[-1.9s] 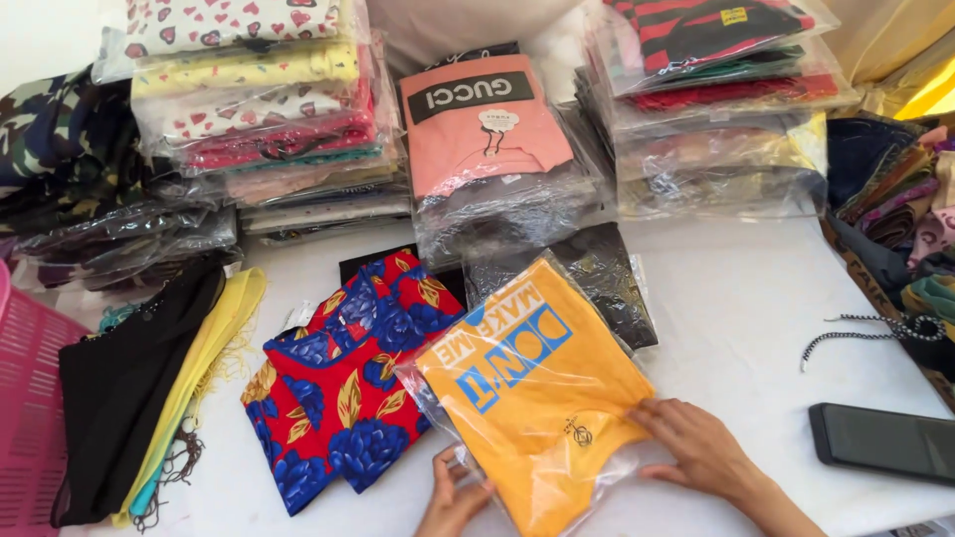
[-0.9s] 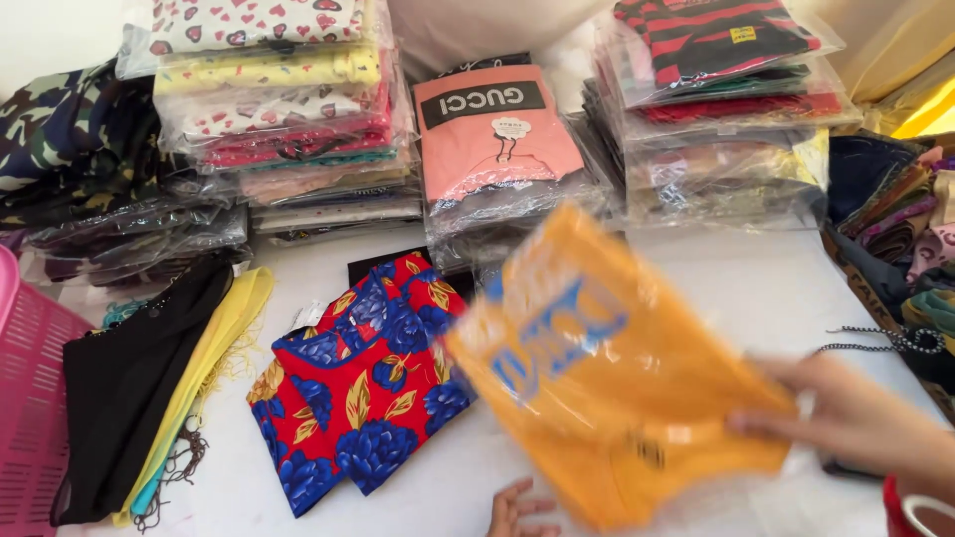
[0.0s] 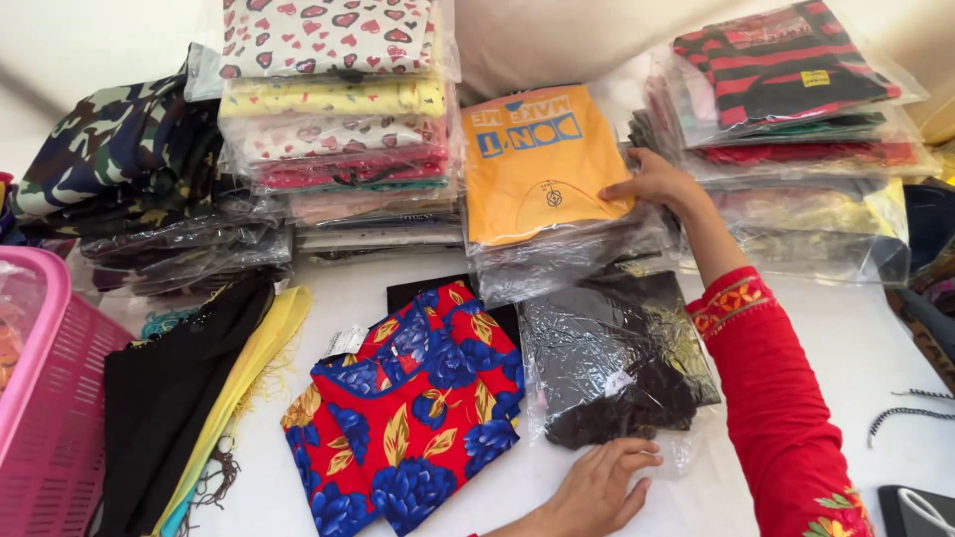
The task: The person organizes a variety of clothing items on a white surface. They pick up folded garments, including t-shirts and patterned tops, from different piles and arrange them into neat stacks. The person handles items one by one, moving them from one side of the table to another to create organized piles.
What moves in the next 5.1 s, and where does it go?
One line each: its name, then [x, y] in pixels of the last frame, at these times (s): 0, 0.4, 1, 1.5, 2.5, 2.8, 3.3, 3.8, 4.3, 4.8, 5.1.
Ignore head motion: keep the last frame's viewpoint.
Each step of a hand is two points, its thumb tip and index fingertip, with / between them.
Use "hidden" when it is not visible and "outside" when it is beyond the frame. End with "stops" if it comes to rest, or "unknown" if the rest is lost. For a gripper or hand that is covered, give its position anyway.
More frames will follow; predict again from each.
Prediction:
bagged red and black striped shirt bundle: [783, 75] [783, 75] [783, 75] [783, 75] [771, 135] [765, 136] [749, 145] [761, 154] [583, 138] [573, 127] [567, 131]
left hand: [647, 486]/[652, 459] [643, 477]/[646, 452] [677, 446]/[659, 388] [687, 156]/[691, 170] [673, 218]/[667, 221] [619, 185]/[625, 202] [625, 191]/[614, 175] [624, 184]/[610, 156] [498, 200]/[478, 184] [545, 116]/[513, 85] [530, 134]/[496, 110]
right hand: [604, 195]/[629, 156] [545, 209]/[542, 164] [717, 214]/[724, 183] [882, 213]/[883, 198] [805, 222]/[778, 193] [881, 229]/[825, 182] [820, 232]/[787, 223] [773, 229]/[769, 213] [634, 160]/[634, 156] [623, 152]/[653, 98] [617, 158]/[621, 105]

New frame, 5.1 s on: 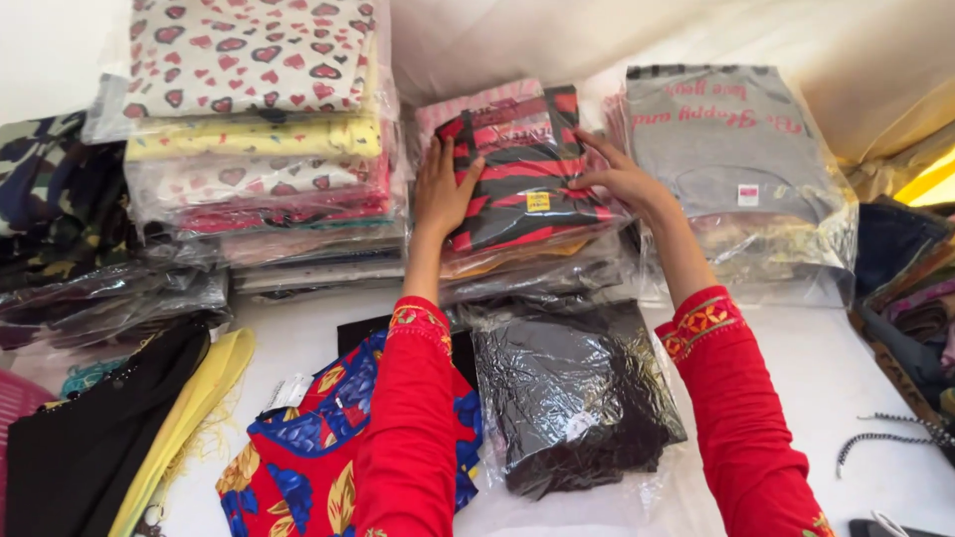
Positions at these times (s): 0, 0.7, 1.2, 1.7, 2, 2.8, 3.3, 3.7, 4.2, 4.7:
bagged grey Be Happy t-shirt bundle: [728, 145] [728, 145] [728, 145] [728, 145] [728, 145] [728, 145] [701, 148] [735, 193] [769, 205] [736, 220]
left hand: [480, 162]/[444, 135] [476, 159]/[442, 130] [479, 154]/[448, 111] [463, 152]/[446, 131] [534, 148]/[518, 131] [658, 279]/[621, 252] [619, 239]/[622, 241] [623, 260]/[622, 254] [647, 270]/[658, 257] [618, 280]/[617, 294]
right hand: [574, 187]/[576, 129] [568, 182]/[570, 136] [564, 178]/[578, 133] [784, 259]/[791, 243] [869, 271]/[876, 263] [897, 255]/[899, 248] [814, 222]/[825, 208] [836, 296]/[819, 282] [887, 301]/[900, 297] [862, 328]/[809, 315]

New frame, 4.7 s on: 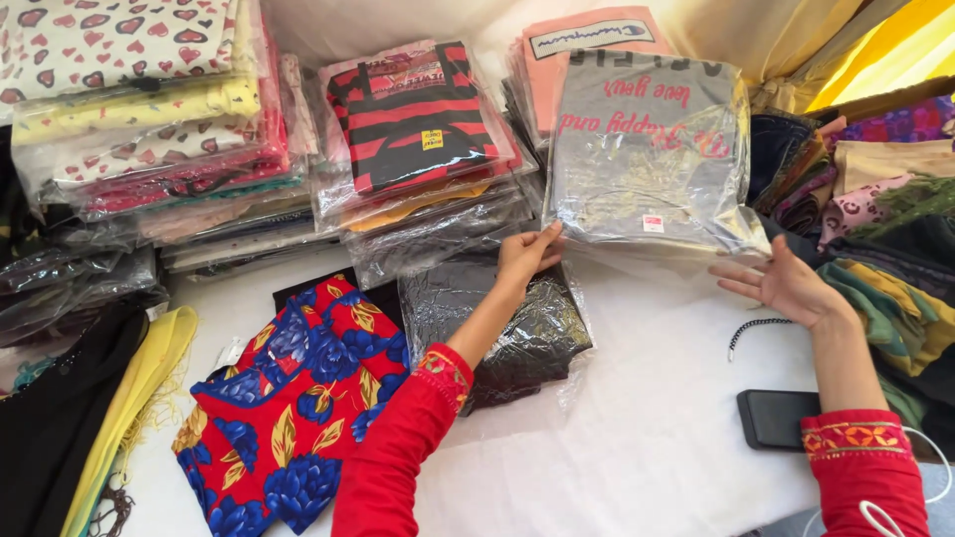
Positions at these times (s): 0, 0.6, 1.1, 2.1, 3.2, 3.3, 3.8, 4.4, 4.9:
bagged grey Be Happy t-shirt bundle: [649, 152] [648, 166] [690, 140] [423, 112] [401, 105] [405, 100] [411, 118] [393, 128] [393, 128]
left hand: [556, 227]/[559, 241] [545, 239]/[519, 217] [681, 149]/[644, 91] [377, 212]/[353, 191] [429, 132]/[396, 93] [430, 139]/[395, 101] [422, 149]/[377, 109] [386, 239]/[362, 211] [383, 238]/[363, 211]
right hand: [772, 237]/[730, 234] [746, 245]/[736, 246] [721, 222]/[683, 232] [545, 99]/[574, 87] [453, 131]/[454, 87] [451, 146]/[448, 101] [508, 106]/[499, 91] [597, 152]/[594, 105] [591, 137]/[581, 98]

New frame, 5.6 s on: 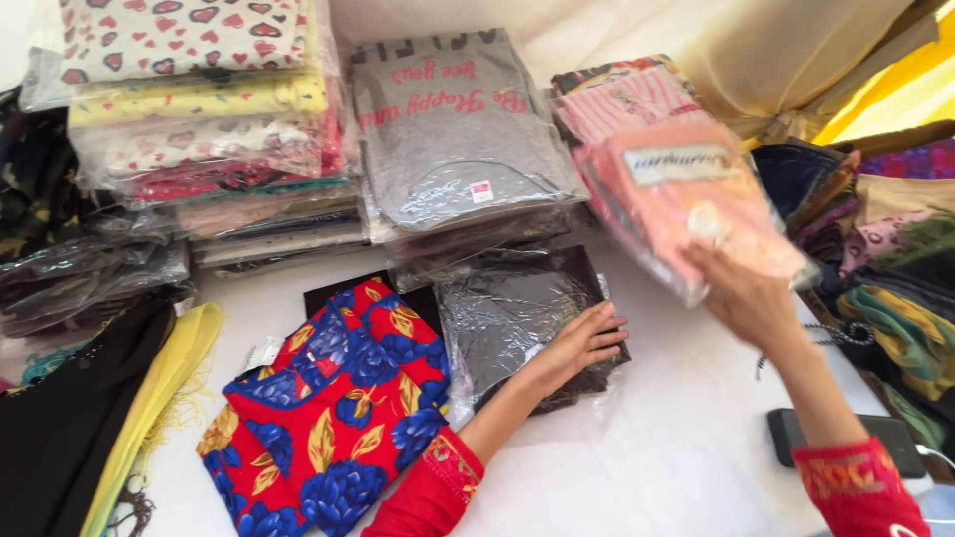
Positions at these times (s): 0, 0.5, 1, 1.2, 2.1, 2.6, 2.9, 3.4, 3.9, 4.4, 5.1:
bagged pink Champion t-shirt bundle: [689, 201] [672, 302] [668, 301] [702, 314] [473, 76] [455, 90] [444, 90] [459, 98] stops
bagged black garment bundle: [525, 328] [525, 328] [525, 328] [525, 328] [525, 328] [525, 328] [525, 328] [525, 328] [525, 328] [536, 330] [592, 335]
left hand: [604, 307]/[611, 297] [634, 319]/[598, 312] [648, 305]/[603, 301] [696, 311]/[639, 279] [407, 73]/[368, 21] [476, 124]/[423, 80] [464, 127]/[410, 85] [504, 290]/[496, 275] [517, 423]/[526, 368] [465, 351]/[419, 318] [516, 358]/[490, 322]
right hand: [704, 290]/[684, 248] [675, 397]/[671, 338] [723, 289]/[740, 279] [741, 296]/[732, 297] [542, 68]/[566, 55] [504, 82]/[521, 74] [543, 44]/[558, 22] [622, 276]/[631, 256] [625, 276]/[642, 273] [598, 315]/[607, 307] [641, 317]/[645, 300]

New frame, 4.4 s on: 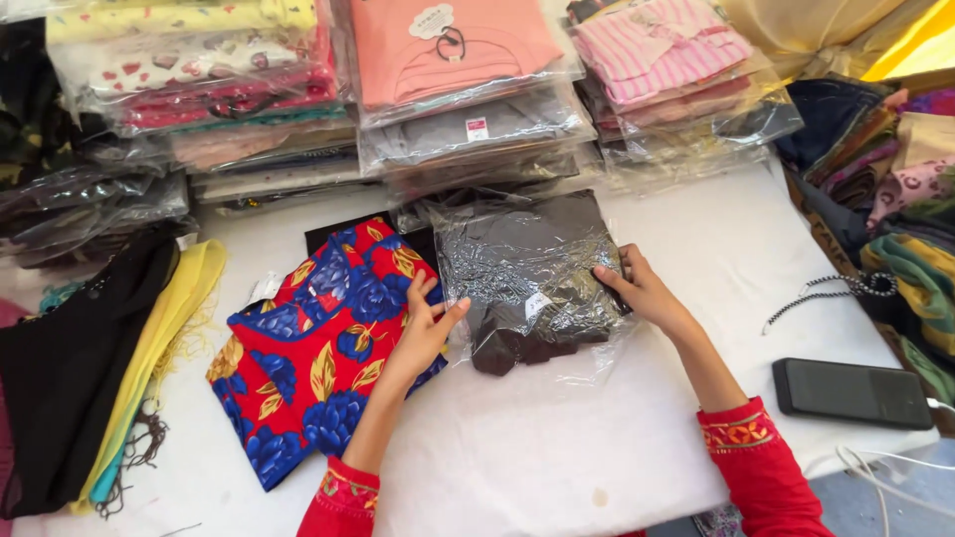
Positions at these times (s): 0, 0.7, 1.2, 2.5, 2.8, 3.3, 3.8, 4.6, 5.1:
bagged black garment bundle: [530, 280] [586, 285] [611, 280] [585, 287] [581, 289] [563, 286] [574, 285] outside outside
left hand: [462, 303]/[418, 270] [513, 310]/[489, 275] [576, 338]/[561, 302] [529, 305]/[525, 290] [526, 301]/[521, 285] [507, 300]/[500, 278] [529, 304]/[508, 279] outside [452, 92]/[421, 34]
right hand: [598, 269]/[608, 262] [642, 272]/[647, 255] [646, 267]/[640, 257] [642, 268]/[639, 260] [638, 266]/[636, 258] [643, 255]/[629, 250] [628, 280]/[645, 233] outside outside

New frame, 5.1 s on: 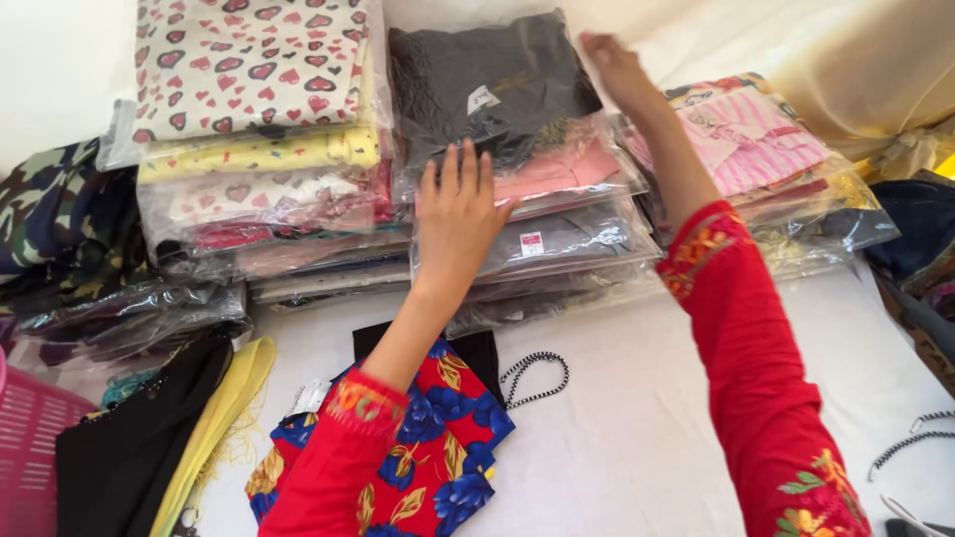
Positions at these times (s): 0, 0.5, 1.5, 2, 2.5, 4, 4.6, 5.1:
bagged pink striped shirt bundle: [734, 140] [714, 140] [728, 135] [727, 369] [720, 363] [502, 49] [495, 38] [501, 50]
bagged white heart-print top: [251, 64] [251, 64] [251, 64] [251, 64] [251, 64] [196, 65] [209, 50] [209, 50]
left hand: [515, 202]/[485, 148] [579, 460]/[586, 432] [558, 449]/[576, 431] [572, 431]/[579, 405] [664, 378]/[629, 341] [334, 77]/[295, 40] [493, 49]/[456, 10] [498, 65]/[470, 38]
right hand: [590, 46]/[592, 34] [662, 221]/[670, 154] [700, 190]/[701, 171] [706, 453]/[672, 403] [764, 390]/[754, 348] [566, 31]/[572, 28] outside [541, 27]/[537, 12]

